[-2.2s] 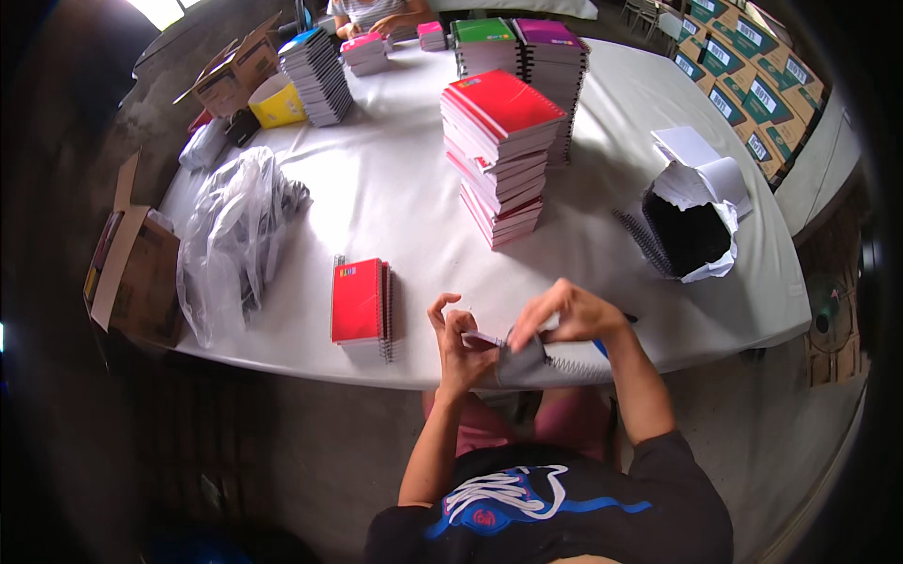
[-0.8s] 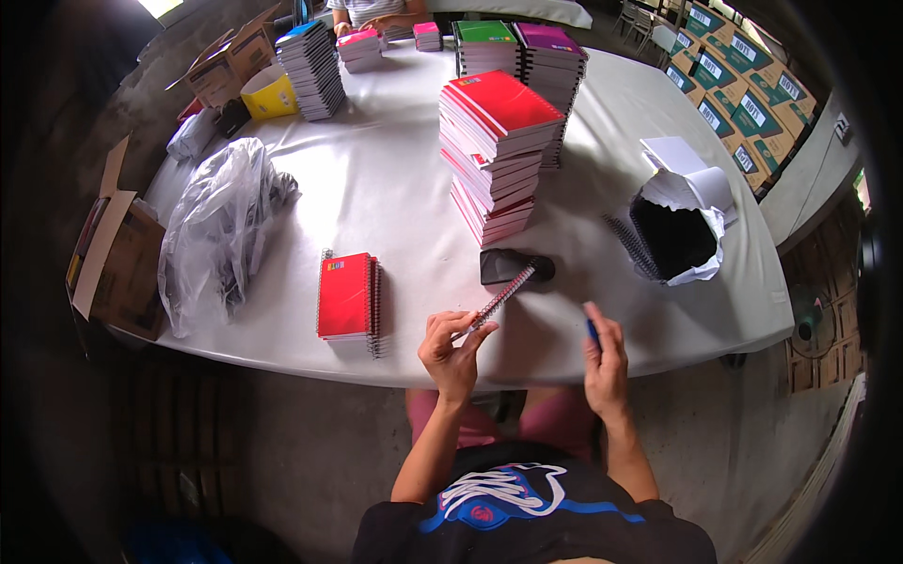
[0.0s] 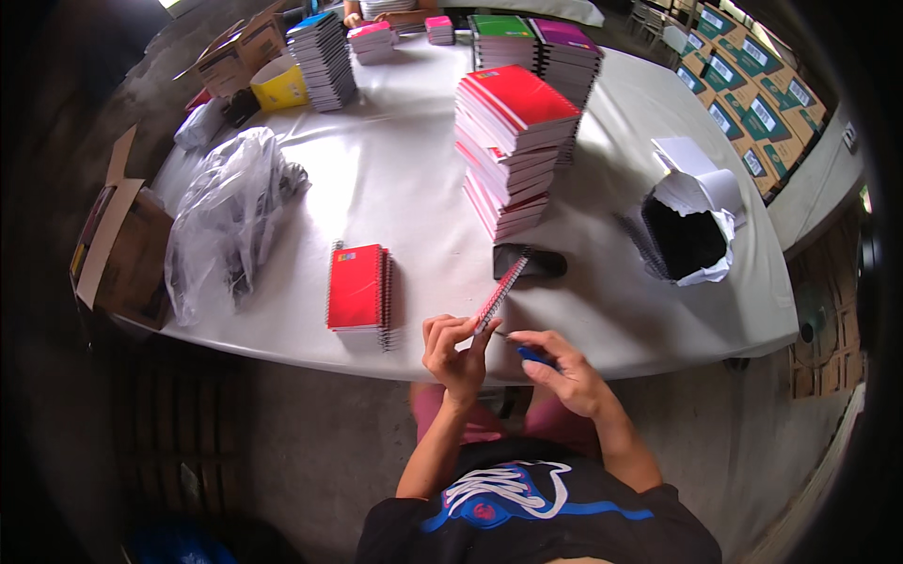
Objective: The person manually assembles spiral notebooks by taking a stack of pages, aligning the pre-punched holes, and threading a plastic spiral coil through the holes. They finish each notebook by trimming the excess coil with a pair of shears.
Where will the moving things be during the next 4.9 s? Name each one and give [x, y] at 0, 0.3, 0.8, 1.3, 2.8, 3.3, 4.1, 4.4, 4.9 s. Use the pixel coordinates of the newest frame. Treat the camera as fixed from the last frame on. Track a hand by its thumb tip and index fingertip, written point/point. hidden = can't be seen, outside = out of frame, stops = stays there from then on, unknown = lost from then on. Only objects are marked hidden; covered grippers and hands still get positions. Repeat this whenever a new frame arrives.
blue-handled cutters: [533, 354] [586, 319] [605, 323] stops
red notebook: [498, 296] [479, 304] [349, 278] [363, 285] stops
red notebook: [519, 96] [519, 96] [519, 96] [519, 96] [520, 319] [508, 322] [507, 321] [508, 322] [519, 325]
spiral coil: [502, 292] [468, 282] [318, 267] [335, 284] stops
spiral coil: hidden hidden hidden hidden hidden [597, 230] [563, 320] [563, 320] [571, 326]
left hand: [492, 321]/[475, 319] [431, 311]/[417, 295] [321, 317]/[313, 304] [360, 312]/[329, 300] [554, 319]/[522, 304] [543, 327]/[520, 311] [541, 328]/[517, 318] [541, 328]/[517, 318] [539, 336]/[520, 306]
right hand: [534, 360]/[520, 334] [576, 322]/[585, 290] [379, 237]/[371, 224] [368, 253]/[370, 243] [636, 243]/[642, 232] [618, 245]/[606, 230] [557, 327]/[547, 310] [558, 323]/[547, 312] [567, 325]/[562, 310]

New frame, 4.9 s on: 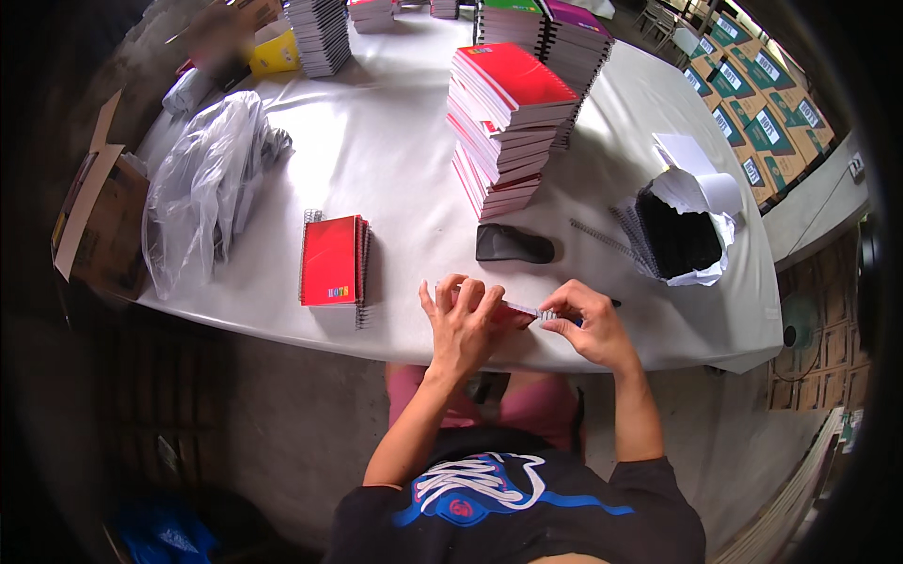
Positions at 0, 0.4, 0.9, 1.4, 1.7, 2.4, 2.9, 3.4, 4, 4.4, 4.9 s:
black rubber pad: [514, 245] [505, 242] [568, 337] [532, 304] [544, 294] [500, 315] [516, 247] [536, 254] stops
blue-handled cutters: [598, 307] [598, 307] [598, 307] [598, 307] [598, 307] [598, 307] [598, 307] [602, 311] [502, 318] [495, 345] [552, 304]
red notebook: [497, 310] [495, 319] [496, 329] [495, 316] [498, 317] [503, 321] [499, 311] [501, 310] [487, 279] [485, 278] [453, 277]
spiral coil: [552, 316] [558, 326] [558, 339] [551, 332] [543, 326] [530, 327] [507, 301] [512, 291] [499, 271] [491, 269] [448, 253]
left hand: [518, 322]/[500, 291] [523, 328]/[491, 311] [517, 332]/[487, 322] [522, 330]/[489, 306] [513, 322]/[478, 294] [504, 321]/[451, 276] [483, 301]/[453, 279] [473, 288]/[423, 247] [468, 290]/[402, 252] [462, 297]/[407, 264] [398, 289]/[357, 264]
right hand: [547, 314]/[543, 298] [526, 264]/[520, 246] [558, 330]/[554, 324] [548, 306]/[528, 298] [540, 303]/[524, 292] [505, 305]/[485, 299] [540, 260]/[527, 234] [587, 320]/[598, 293] [492, 336]/[494, 300] [502, 339]/[485, 321] [534, 309]/[549, 273]

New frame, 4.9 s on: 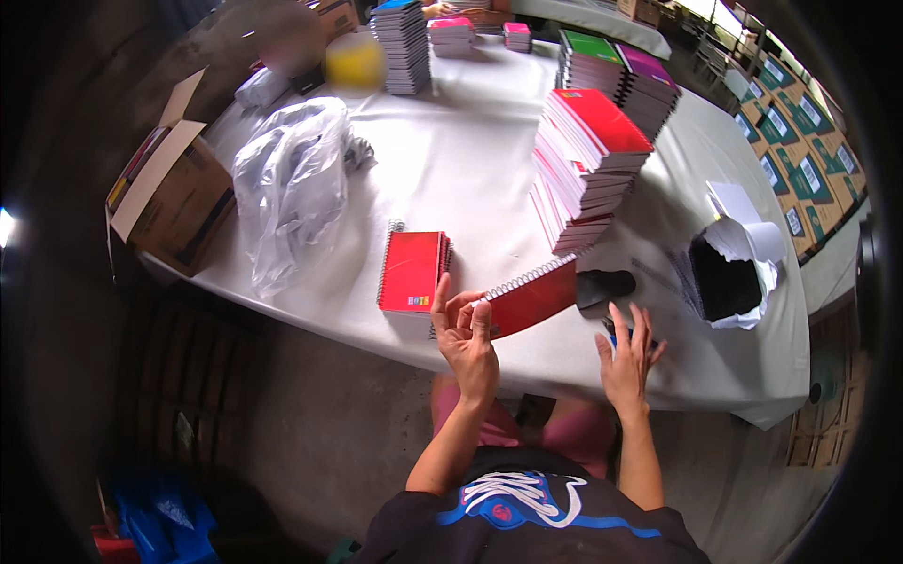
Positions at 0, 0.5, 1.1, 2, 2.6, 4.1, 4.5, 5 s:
black rubber pad: [604, 289] [604, 289] [604, 289] [604, 289] [604, 289] [593, 283] [629, 342] [591, 319]
blue-handled cutters: [614, 333] [629, 348] stops
red notebook: [532, 299] [444, 228] [419, 266] stops
red notebook: [602, 121] [602, 121] [602, 121] [554, 324] stops
spiral coil: [531, 276] [419, 220] [391, 263] stops
spiral coil: [659, 278] [659, 278] [659, 278] [659, 278] hidden [630, 352] [607, 347] [625, 354]
left hand: [483, 303]/[446, 276] [396, 300]/[363, 281] [408, 309]/[386, 275] [568, 340]/[570, 305] [582, 334]/[556, 317] [587, 339]/[558, 316] [579, 342]/[559, 316] [572, 345]/[551, 313]
right hand: [594, 338]/[611, 306] [471, 185]/[469, 164] [458, 221]/[412, 190] [580, 335]/[581, 316] [612, 302]/[606, 277] [615, 286]/[606, 277] [627, 325]/[619, 322] [607, 326]/[591, 318]

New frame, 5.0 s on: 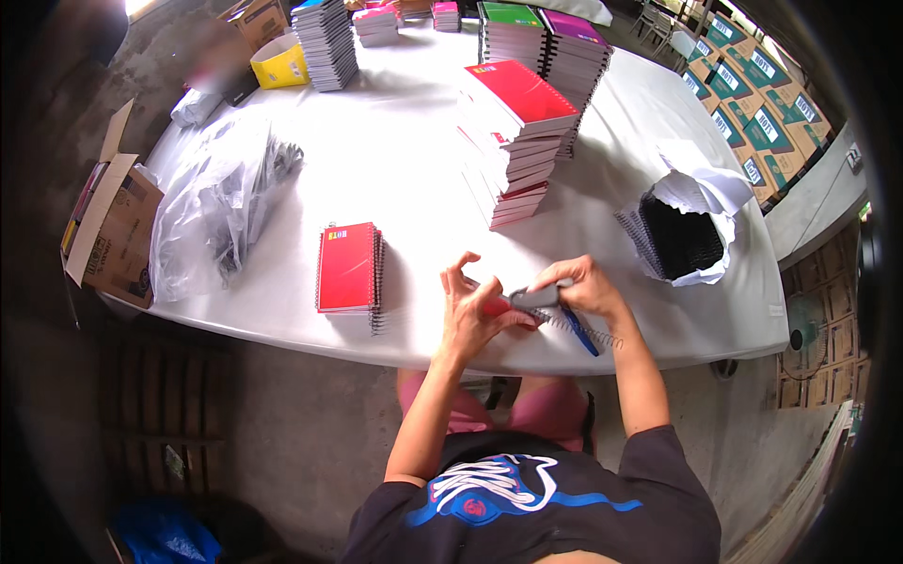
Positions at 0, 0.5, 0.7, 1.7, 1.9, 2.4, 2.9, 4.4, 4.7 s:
black rubber pad: [538, 298] [538, 283] [514, 283] [558, 240] stops
blue-handled cutters: [576, 323] [576, 323] [576, 323] [575, 328] [618, 311] [518, 313] [511, 343] [613, 316] [613, 316]
red notebook: [505, 310] [516, 311] [514, 308] [515, 304] [507, 315] [503, 287] [492, 271] [346, 268] [346, 268]
red notebook: [521, 92] [521, 92] [521, 92] [521, 92] [521, 92] [521, 92] [521, 92] [533, 97] [539, 76]
spiral coil: [581, 329] [552, 316] [534, 308] [527, 288] [521, 297] [518, 276] [502, 269] [317, 265] [317, 265]
left hand: [524, 325]/[497, 295] [522, 316]/[481, 279] [522, 319]/[470, 278] [485, 286]/[455, 253] [484, 288]/[433, 251] [483, 296]/[450, 267] [480, 303]/[474, 292] [311, 306]/[284, 297] [356, 304]/[319, 290]
right hand: [557, 302]/[538, 296] [544, 287]/[528, 280] [542, 286]/[517, 276] [570, 343]/[583, 305] [602, 325]/[614, 297] [516, 342]/[512, 303] [525, 345]/[506, 323] [542, 98]/[572, 84] [556, 103]/[575, 86]

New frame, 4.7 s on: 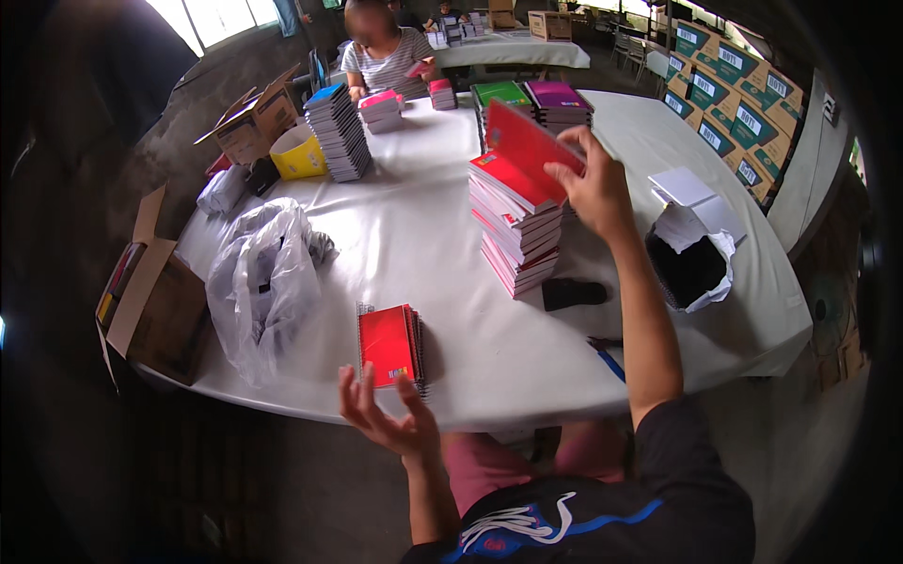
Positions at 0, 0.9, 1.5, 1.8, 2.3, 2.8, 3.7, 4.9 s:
black rubber pad: [573, 293] [573, 293] [573, 293] [573, 293] [573, 293] [563, 290] [548, 375] [504, 349]
red notebook: [531, 148] [527, 358] [530, 361] [530, 360] [527, 363] [533, 370] [518, 371] [531, 374]
spiral coil: hidden hidden [578, 346] [583, 357] [578, 354] [597, 371] [593, 372] [545, 370]
left hand: [403, 376]/[370, 367] [558, 358]/[532, 349] [561, 362]/[539, 355] [562, 361]/[539, 349] [563, 364]/[534, 356] [558, 370]/[522, 361] [543, 374]/[509, 358] [532, 369]/[489, 348]
right hand: [549, 174]/[562, 154] [656, 273]/[649, 259] [574, 349]/[568, 340] [576, 361]/[568, 352] [571, 355]/[558, 351] [580, 307]/[570, 287] [576, 361]/[556, 353] [539, 338]/[514, 331]

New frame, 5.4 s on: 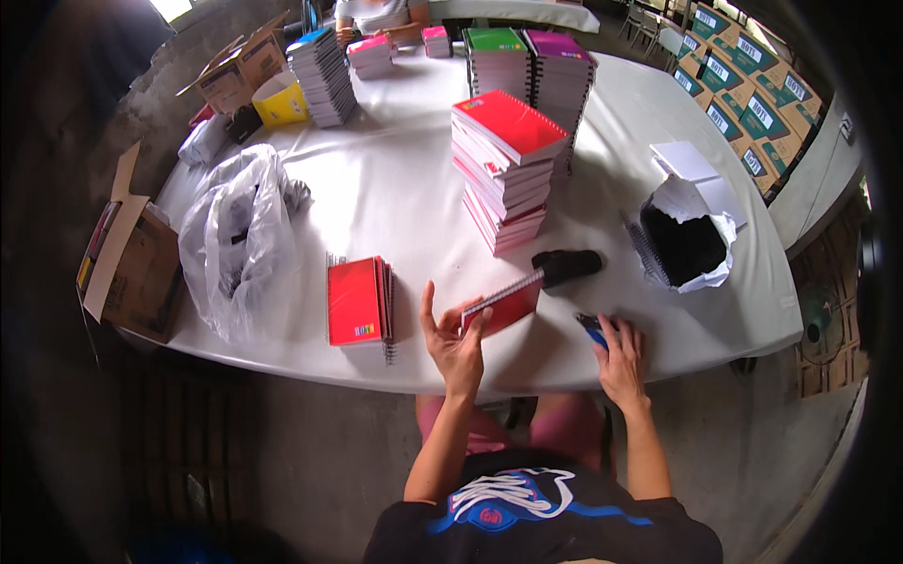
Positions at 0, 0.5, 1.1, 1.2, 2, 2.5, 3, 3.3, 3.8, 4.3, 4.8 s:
blue-handled cutters: [595, 331] [519, 333] [567, 323] [585, 320] stops
red notebook: [504, 306] [493, 300] [475, 302] [468, 303] [370, 268] [357, 302] stops
red notebook: [509, 123] [509, 123] [509, 123] [509, 123] [509, 123] [509, 123] [522, 122] [536, 126] [531, 330] [513, 332] [503, 336]
spiral coil: [504, 293] [504, 285] [471, 283] [461, 281] [372, 293] [329, 299] stops
left hand: [485, 313]/[431, 284] [481, 318]/[418, 292] [437, 312]/[387, 293] [419, 314]/[384, 294] [323, 340]/[315, 323] [384, 333]/[342, 309] [365, 327]/[329, 312] [442, 322]/[388, 300] [560, 337]/[526, 316] [549, 337]/[521, 325] [539, 339]/[512, 329]
right hand: [594, 346]/[601, 314] [519, 362]/[513, 326] [565, 338]/[567, 310] [579, 335]/[587, 307] [337, 275]/[306, 254] [492, 119]/[509, 67] [530, 129]/[556, 113] [557, 144]/[575, 122] [620, 264]/[638, 232] [625, 239]/[627, 231] [647, 232]/[641, 210]

